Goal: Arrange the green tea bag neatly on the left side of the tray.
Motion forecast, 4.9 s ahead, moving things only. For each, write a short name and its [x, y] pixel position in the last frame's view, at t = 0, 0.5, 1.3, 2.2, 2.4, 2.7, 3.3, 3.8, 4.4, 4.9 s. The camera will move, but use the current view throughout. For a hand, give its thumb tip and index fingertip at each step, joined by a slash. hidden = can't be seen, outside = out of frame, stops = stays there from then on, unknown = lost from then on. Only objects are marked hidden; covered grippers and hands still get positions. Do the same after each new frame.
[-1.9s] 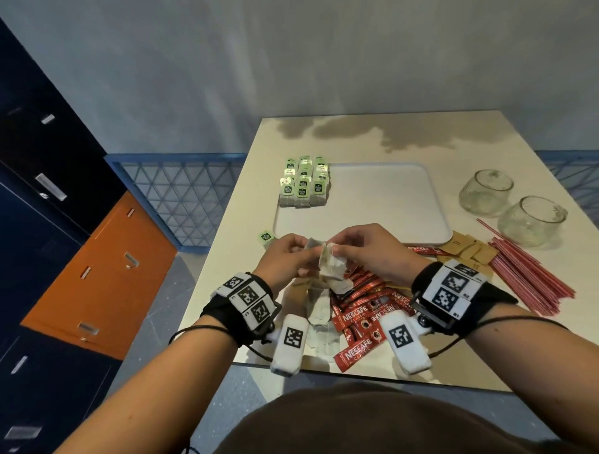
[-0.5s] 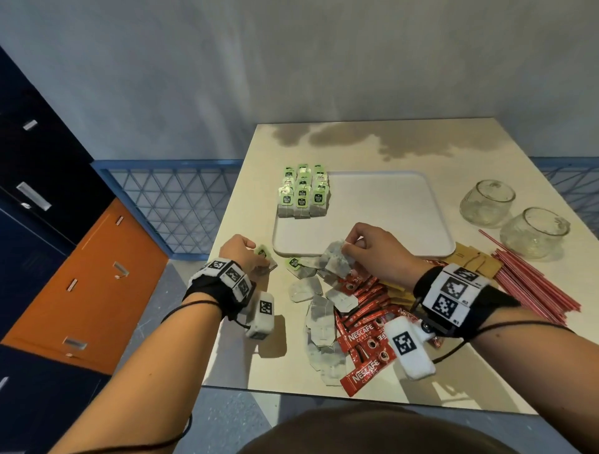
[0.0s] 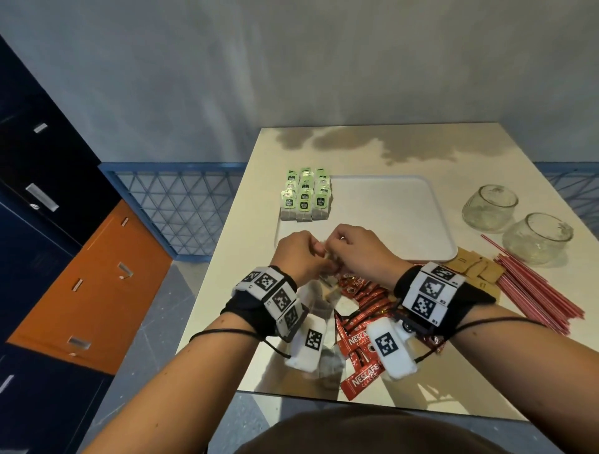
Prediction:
bunch of green tea bags: [324, 255] [325, 273] [278, 232] [267, 212] [281, 209] [295, 209] [295, 213] [267, 206] [300, 201] [317, 204]
green tea bag: hidden hidden [313, 229] [287, 206] [287, 198] stops
green tea bag: hidden hidden hidden hidden hidden [321, 213] [317, 220] [304, 212] [304, 207] [303, 202]
left hand: [334, 268]/[320, 256] [337, 283]/[338, 292] [294, 231]/[293, 231] [275, 214]/[279, 215] [294, 210]/[296, 211] [312, 215]/[310, 214] [313, 221]/[311, 223] [277, 217]/[282, 211] [305, 208]/[310, 208] [332, 207]/[333, 209]
right hand: [328, 240]/[329, 247] [334, 288]/[334, 271] [317, 223]/[319, 224] [288, 192]/[292, 194] [291, 203]/[295, 207] [322, 207]/[327, 212] [320, 211]/[322, 216] [309, 204]/[311, 206] [311, 191]/[312, 192] [336, 202]/[339, 207]

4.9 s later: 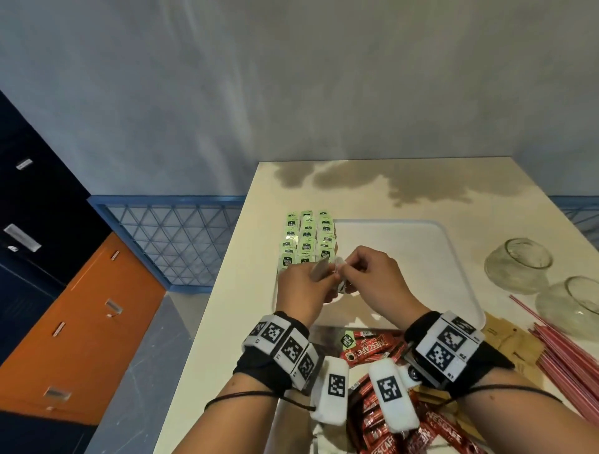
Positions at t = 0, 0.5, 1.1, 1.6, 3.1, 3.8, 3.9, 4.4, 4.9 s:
bunch of green tea bags: [320, 270] [317, 273] [273, 265] [302, 270] hidden hidden hidden hidden hidden
green tea bag: [341, 274] [338, 284] [327, 268] stops
left hand: [338, 274]/[339, 275] [330, 284]/[332, 290] [284, 271]/[292, 273] [308, 271]/[309, 282] [285, 263]/[284, 258] [293, 288]/[289, 279] [305, 303]/[299, 292] [334, 434]/[340, 387] [330, 369]/[326, 353]
right hand: [341, 266]/[346, 272] [346, 273]/[344, 272] [335, 260]/[336, 260] [319, 255]/[324, 249] [335, 278]/[340, 279] [328, 289]/[334, 283] [329, 303]/[334, 297] [343, 344]/[343, 338] [349, 356]/[350, 344]

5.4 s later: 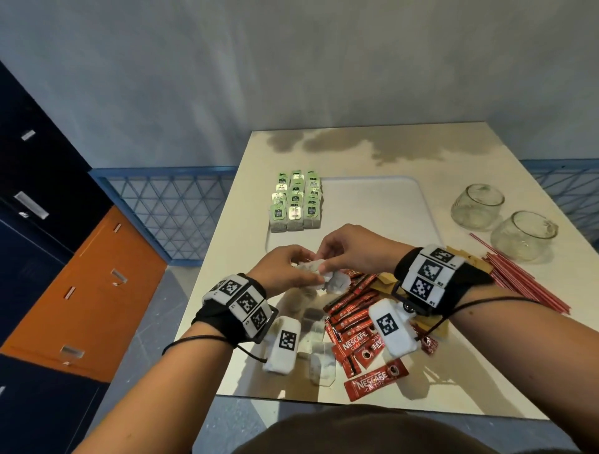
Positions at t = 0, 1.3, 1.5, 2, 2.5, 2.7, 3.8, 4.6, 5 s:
bunch of green tea bags: [316, 271] [309, 250] [287, 231] [308, 232] [258, 229] [245, 225] [279, 221] [281, 231] [258, 228]
green tea bag: hidden hidden [330, 246] [321, 233] [310, 234] [285, 228] [274, 212] stops
left hand: [323, 279]/[318, 263] [323, 252]/[323, 252] [302, 235]/[294, 228] [320, 236]/[317, 233] [265, 221]/[265, 227] [249, 219]/[252, 222] [291, 223]/[292, 229] [294, 224]/[295, 234] [256, 229]/[265, 223]
right hand: [318, 269]/[318, 263] [320, 236]/[315, 231] [330, 230]/[326, 228] [324, 219]/[318, 223] [312, 226]/[316, 231] [289, 225]/[294, 226] [298, 213]/[305, 218] [304, 223]/[305, 225] [297, 215]/[300, 217]

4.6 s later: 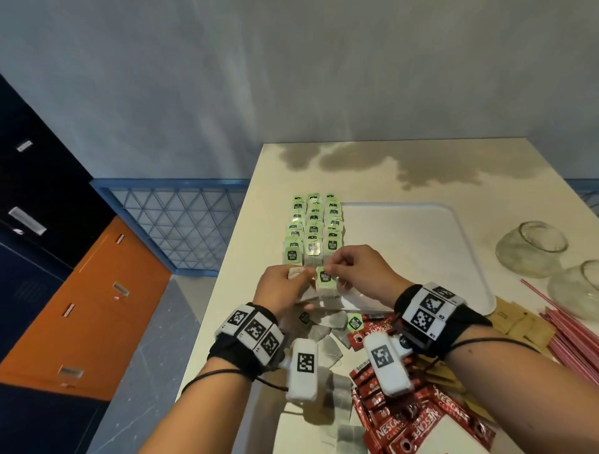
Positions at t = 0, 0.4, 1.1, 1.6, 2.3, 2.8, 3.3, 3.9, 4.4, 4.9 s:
bunch of green tea bags: [299, 276] [271, 269] [308, 264] [339, 269] [309, 263] [290, 259] hidden hidden hidden hidden
green tea bag: [326, 282] [313, 266] hidden hidden hidden [312, 259] stops
green tea bag: hidden hidden hidden [345, 271] [344, 281] [332, 259] hidden hidden [332, 259] [332, 259]
left hand: [315, 269]/[316, 280] [269, 271]/[280, 262] [308, 263]/[312, 259] [344, 262]/[344, 259] [317, 251]/[321, 253] [279, 227]/[297, 244] [322, 221]/[344, 247] [334, 265]/[335, 272] [288, 266]/[289, 264] [295, 285]/[292, 274]
right hand: [326, 267]/[328, 269] [317, 253]/[320, 256] [311, 249]/[311, 248] [347, 249]/[355, 257] [349, 264]/[350, 272] [334, 245]/[340, 252] [329, 257]/[331, 260] [333, 249]/[342, 261] [350, 263]/[355, 271] [336, 273]/[335, 268]

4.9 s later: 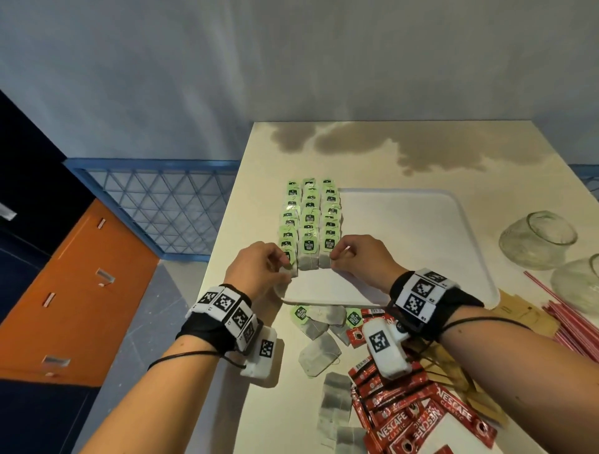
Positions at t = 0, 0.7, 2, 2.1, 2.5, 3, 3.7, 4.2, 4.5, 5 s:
bunch of green tea bags: [337, 408] [337, 408] [366, 316] [352, 306] [336, 284] [341, 294] [309, 265] [266, 248] [265, 249] [293, 239]
green tea bag: hidden hidden hidden hidden hidden hidden [325, 276] [312, 268] [307, 260] hidden
left hand: [291, 278]/[287, 267] [347, 404]/[347, 370] [338, 390]/[322, 385] [326, 355]/[320, 343] [354, 333]/[347, 320] [352, 325]/[364, 322] [317, 274]/[322, 278] [263, 258]/[267, 262] [264, 253]/[262, 254] [296, 238]/[290, 238]
right hand: [334, 265]/[333, 261] [357, 352]/[357, 343] [384, 361]/[375, 354] [375, 354]/[366, 345] [358, 310]/[354, 309] [346, 315]/[339, 299] [341, 268]/[336, 262] [314, 255]/[314, 253] [309, 245]/[308, 246] [314, 236]/[320, 243]

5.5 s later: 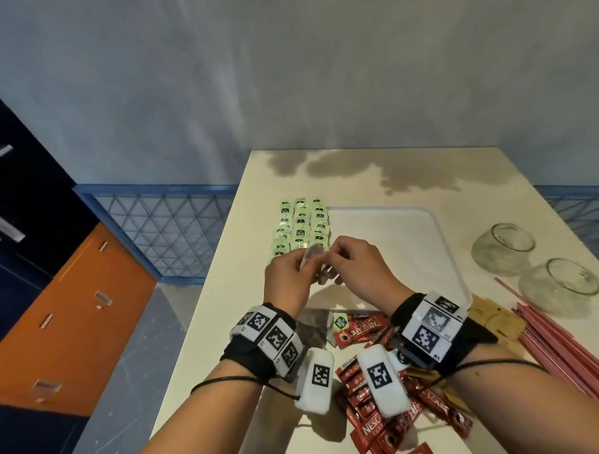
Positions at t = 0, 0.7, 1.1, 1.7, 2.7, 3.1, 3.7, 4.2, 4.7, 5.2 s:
bunch of green tea bags: [314, 257] [272, 263] [262, 263] [303, 262] hidden hidden hidden hidden hidden hidden
green tea bag: [324, 270] [324, 283] [318, 268] hidden [317, 269] stops
green tea bag: [301, 329] [301, 329] [301, 329] [301, 329] [301, 329] [301, 329] [300, 328] [304, 325] [317, 323] [315, 321]
green tea bag: [316, 319] [316, 319] [316, 319] [316, 319] [316, 319] [316, 319] hidden hidden [328, 327] [333, 324]
left hand: [322, 250]/[324, 262] [270, 254]/[283, 261] [258, 258]/[268, 267] [297, 255]/[295, 246] [274, 265]/[276, 266] [283, 281]/[279, 273] [296, 329]/[298, 326] [306, 342]/[293, 323] [316, 332]/[294, 318] [316, 343]/[301, 326]
right hand: [326, 253]/[328, 262] [329, 272]/[332, 281] [322, 258]/[324, 263] [308, 251]/[310, 258] [331, 268]/[331, 274] [319, 276]/[322, 270] [313, 333]/[313, 325] [314, 349]/[314, 331] [324, 313]/[329, 319] [331, 313]/[337, 319]

